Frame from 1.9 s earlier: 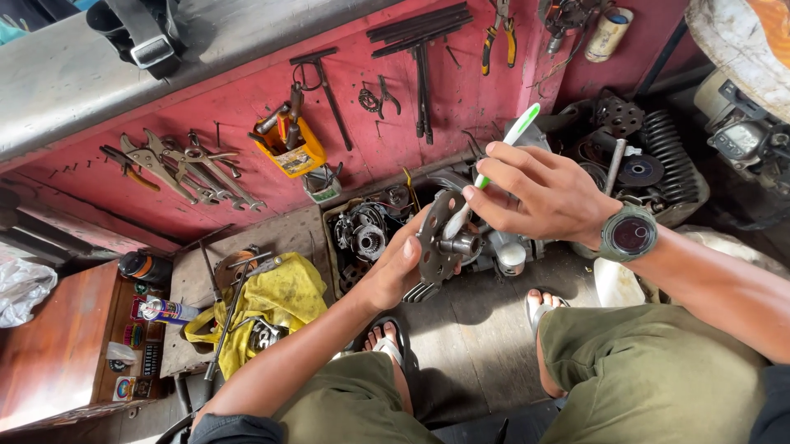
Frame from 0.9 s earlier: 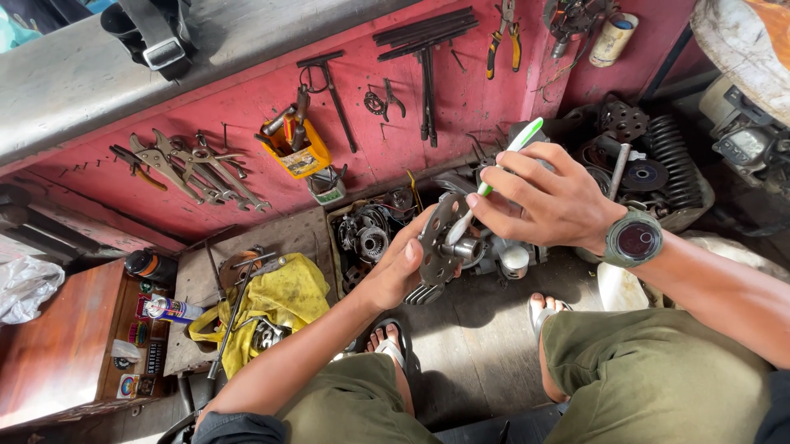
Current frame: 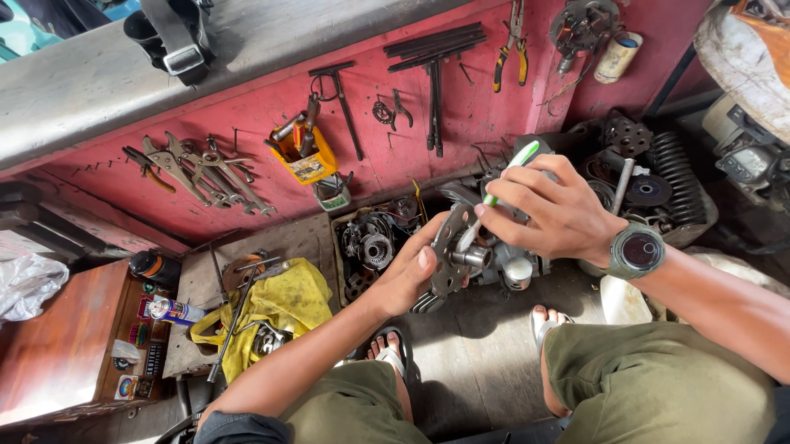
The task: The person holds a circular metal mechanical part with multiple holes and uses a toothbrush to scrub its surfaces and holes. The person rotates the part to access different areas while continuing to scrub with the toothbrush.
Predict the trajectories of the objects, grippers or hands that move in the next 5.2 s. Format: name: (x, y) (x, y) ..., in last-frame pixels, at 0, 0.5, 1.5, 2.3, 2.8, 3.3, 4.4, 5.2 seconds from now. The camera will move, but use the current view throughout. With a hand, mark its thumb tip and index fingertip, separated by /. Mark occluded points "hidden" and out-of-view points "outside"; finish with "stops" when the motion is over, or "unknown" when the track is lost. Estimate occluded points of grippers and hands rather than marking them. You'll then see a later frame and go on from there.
right hand: (489, 202)/(477, 209) (506, 203)/(476, 209) (505, 199)/(476, 205) (508, 200)/(478, 208) (504, 195)/(478, 203) (496, 200)/(474, 210) (505, 193)/(482, 193) (511, 198)/(483, 188)

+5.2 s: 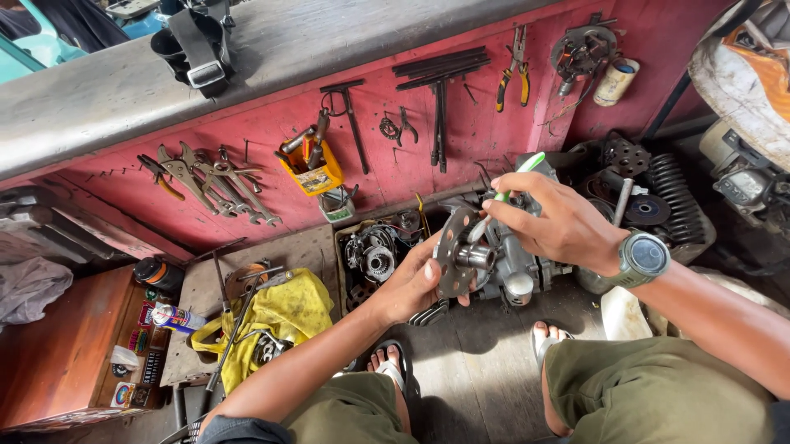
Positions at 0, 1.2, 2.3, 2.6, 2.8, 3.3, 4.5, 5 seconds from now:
left hand: (434, 265)/(480, 230) (437, 269)/(482, 217) (430, 262)/(481, 222) (437, 269)/(479, 219) (433, 261)/(480, 219) (436, 251)/(482, 223) (434, 241)/(471, 199) (455, 299)/(474, 202)
right hand: (513, 213)/(487, 203) (499, 209)/(479, 207) (499, 206)/(486, 209) (499, 205)/(486, 208) (503, 203)/(492, 201) (498, 206)/(484, 210) (506, 195)/(489, 203) (504, 194)/(492, 199)

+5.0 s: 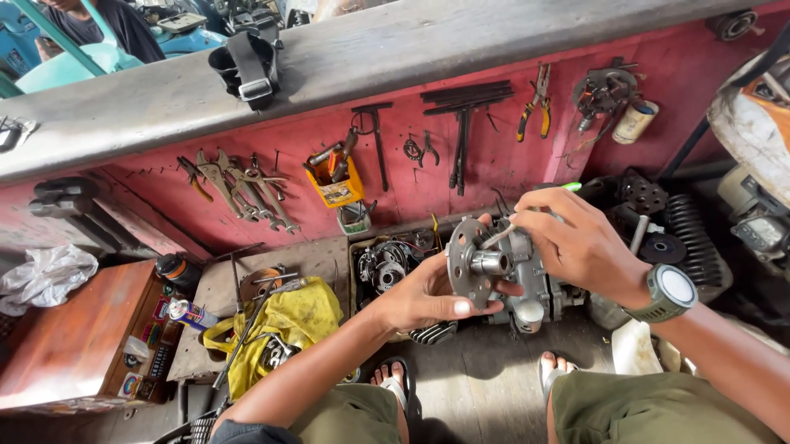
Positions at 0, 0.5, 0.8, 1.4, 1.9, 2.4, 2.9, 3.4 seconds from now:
round metal part with holes and central shaft: (473, 263) (477, 264) (477, 265) (446, 246) (411, 236) (437, 254) (438, 259) (444, 265)
green and white toothbrush: (528, 217) (519, 224) (518, 224) (478, 206) (428, 186) (468, 223) (472, 225) (481, 219)
left hand: (473, 311)/(496, 223) (481, 317)/(487, 217) (479, 309)/(494, 222) (429, 277)/(444, 189) (395, 281)/(404, 175) (427, 296)/(443, 200) (421, 299)/(450, 204) (424, 301)/(459, 210)
right hand: (524, 217)/(513, 222) (518, 226)/(505, 227) (520, 225)/(503, 228) (483, 204)/(465, 202) (428, 181)/(415, 187) (471, 224)/(455, 222) (478, 224)/(459, 224) (483, 221)/(476, 211)

